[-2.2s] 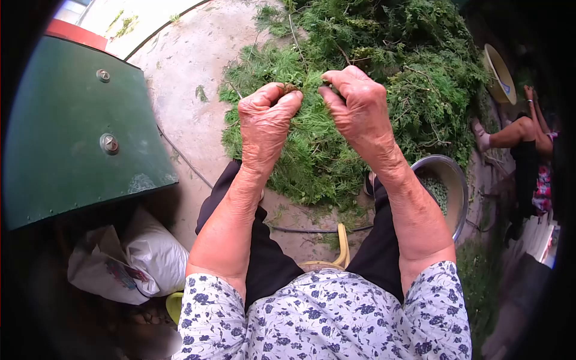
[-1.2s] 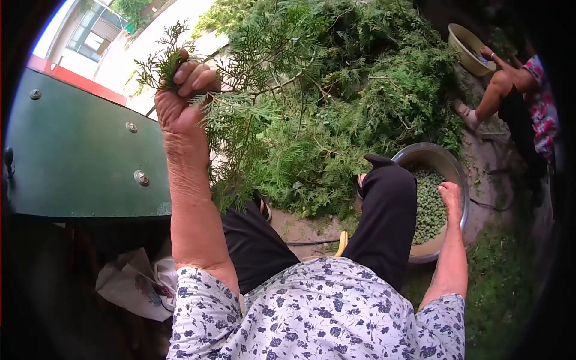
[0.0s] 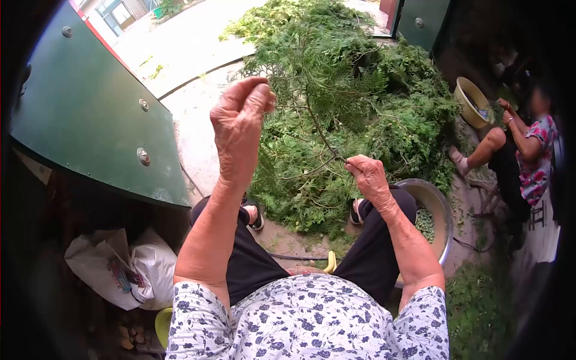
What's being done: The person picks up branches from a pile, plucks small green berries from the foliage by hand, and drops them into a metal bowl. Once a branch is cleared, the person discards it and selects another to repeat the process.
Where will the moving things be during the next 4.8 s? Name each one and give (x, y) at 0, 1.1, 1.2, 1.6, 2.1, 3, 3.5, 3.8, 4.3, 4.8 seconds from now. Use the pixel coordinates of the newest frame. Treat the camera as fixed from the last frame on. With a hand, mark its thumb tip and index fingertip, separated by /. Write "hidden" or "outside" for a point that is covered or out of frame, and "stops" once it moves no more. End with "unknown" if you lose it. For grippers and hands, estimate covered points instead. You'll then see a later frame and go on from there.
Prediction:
leafy cypress branch: (311, 108) (277, 134) (276, 132) (272, 136) (273, 131) (286, 128) (299, 128) (315, 128) (311, 124) (328, 129)
left hand: (267, 88)/(265, 81) (322, 113)/(319, 114) (313, 107)/(315, 112) (307, 107)/(308, 111) (310, 112)/(310, 113) (331, 132)/(330, 133) (331, 141)/(330, 138) (343, 146)/(343, 148) (343, 186)/(348, 183) (220, 160)/(226, 159)
right hand: (348, 167)/(350, 163) (320, 189)/(323, 192) (318, 191)/(322, 194) (317, 194)/(319, 196) (315, 193)/(318, 194) (317, 186)/(319, 185) (321, 182)/(321, 180) (331, 179)/(328, 175) (337, 164)/(330, 163) (344, 156)/(338, 156)

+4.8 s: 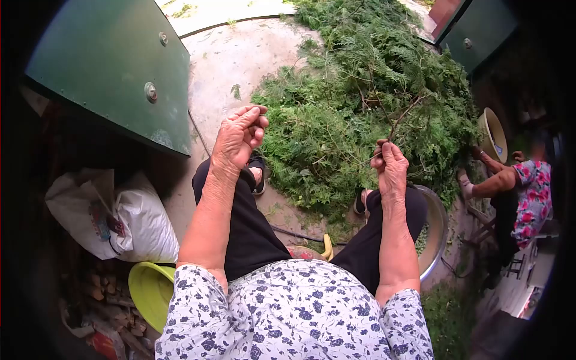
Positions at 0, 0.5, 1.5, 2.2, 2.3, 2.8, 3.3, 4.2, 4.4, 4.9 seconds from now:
leafy cypress branch: (378, 112) (363, 95) (316, 140) (306, 176) (311, 191) hidden hidden hidden hidden hidden
forked cypress branch with berries: hidden hidden hidden hidden hidden hidden (310, 83) (310, 83) (318, 92) (335, 99)
left hand: (255, 109)/(263, 110) (248, 77)/(248, 69) (242, 68)/(243, 65) (227, 70)/(228, 68) (229, 70)/(229, 68) (230, 66)/(230, 63) (235, 67)/(242, 67) (245, 66)/(249, 64) (246, 63)/(251, 61) (261, 62)/(265, 62)
right hand: (387, 145)/(380, 143) (376, 149)/(372, 148) (365, 151)/(367, 149) (362, 187)/(365, 187) (352, 190)/(352, 190) outside (340, 127)/(338, 126) (332, 166)/(337, 158) (332, 162)/(332, 162) (345, 148)/(349, 147)

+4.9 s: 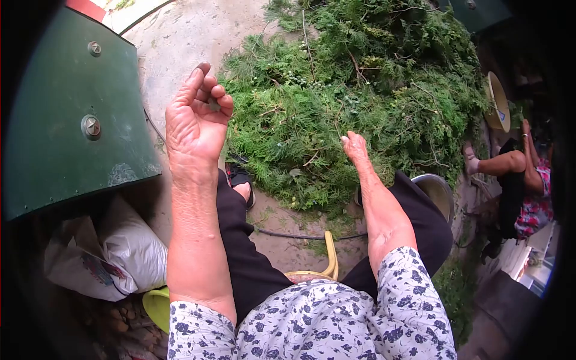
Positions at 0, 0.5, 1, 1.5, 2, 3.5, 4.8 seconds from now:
forked cypress branch with berries: (335, 112) (316, 110) (226, 190) (335, 134) (342, 123) (380, 153) (366, 135)
left hand: (196, 72)/(205, 66) (256, 76)/(263, 73) (292, 95)/(292, 96) (315, 106)/(313, 104) (322, 108)/(319, 104) (341, 129)/(343, 122) (330, 116)/(329, 111)
right hand: (341, 138)/(346, 135) (334, 141)/(337, 135) (317, 176)/(317, 167) (331, 117)/(338, 97) (351, 96)/(342, 99) (368, 94)/(345, 91) (387, 93)/(367, 82)

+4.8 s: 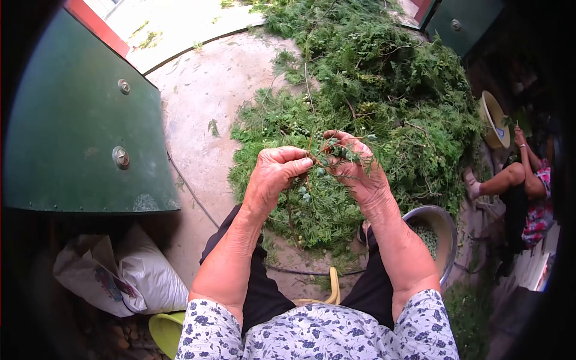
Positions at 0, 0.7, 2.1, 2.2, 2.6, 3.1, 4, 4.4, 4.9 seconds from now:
forked cypress branch with berries: (311, 171) (302, 168) (304, 161) (304, 160) (305, 163) (292, 154) (293, 157) (304, 159) (308, 163)
handful of small green berries: hidden hidden hidden hidden hidden (351, 166) (359, 159) (352, 161) (353, 152)
left hand: (311, 162)/(312, 158) (301, 158)/(300, 154) (301, 147)/(300, 146) (301, 148)/(300, 147) (301, 149)/(300, 151) (289, 140)/(289, 139) (292, 142)/(292, 141) (302, 152)/(300, 150) (309, 156)/(308, 156)
right hand: (351, 140)/(337, 134) (356, 135)/(355, 129) (318, 160)/(314, 145) (318, 159)/(315, 144) (320, 162)/(318, 156) (349, 145)/(343, 149) (362, 141)/(356, 139) (341, 143)/(341, 129) (343, 148)/(338, 137)

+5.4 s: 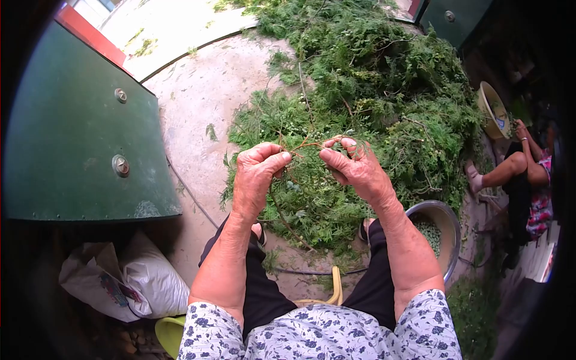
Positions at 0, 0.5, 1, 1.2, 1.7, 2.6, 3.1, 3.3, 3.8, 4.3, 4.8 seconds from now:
forked cypress branch with berries: (288, 162) (251, 164) (273, 161) (281, 163) (293, 170) (290, 222) (288, 263) (288, 255) (297, 266) (300, 276) (311, 276)
handful of small green berries: (346, 163) (349, 177) (361, 157) (360, 155) (346, 195) (314, 266) (379, 305) (443, 288) hidden hidden hidden
left hand: (288, 155)/(288, 155) (253, 147)/(254, 154) (270, 150)/(270, 154) (279, 156)/(280, 162) (293, 163)/(292, 171) (269, 232)/(276, 232) (263, 274)/(274, 271) (261, 267)/(270, 265) (277, 275)/(280, 272) (292, 276)/(298, 270) (302, 276)/(307, 270)
right hand: (323, 153)/(324, 154) (336, 182)/(335, 188) (366, 133)/(356, 143) (361, 129)/(350, 128) (357, 131)/(354, 137) (318, 245)/(308, 248) (396, 285)/(378, 291) (460, 274)/(449, 270) (457, 272)/(461, 262) (335, 303)/(335, 285) (337, 291)/(338, 285)

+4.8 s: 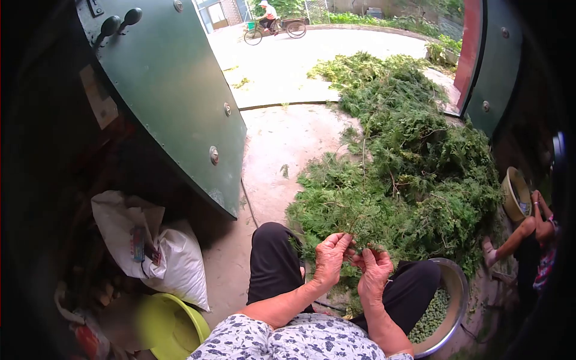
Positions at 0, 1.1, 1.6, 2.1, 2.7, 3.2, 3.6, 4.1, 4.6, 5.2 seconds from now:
forked cypress branch with berries: (353, 236) (353, 237) (360, 244) (343, 222) (351, 216) (382, 215) (389, 230) (370, 233) (367, 236) (376, 245)
left hand: (347, 235)/(350, 236) (360, 254)/(361, 252) (366, 256)/(364, 254) (342, 216)/(340, 218) (356, 207)/(351, 210) (367, 208)/(358, 187) (333, 217)/(333, 210) (367, 236)/(366, 228) (329, 200)/(330, 196) (342, 224)/(341, 223)
right hand: (368, 249)/(368, 248) (367, 252)/(366, 249) (372, 256)/(370, 256) (451, 285)/(453, 278) (404, 258)/(410, 245) (374, 244)/(374, 239) (390, 237)/(387, 236) (376, 244)/(373, 239) (368, 250)/(366, 246) (385, 242)/(382, 240)

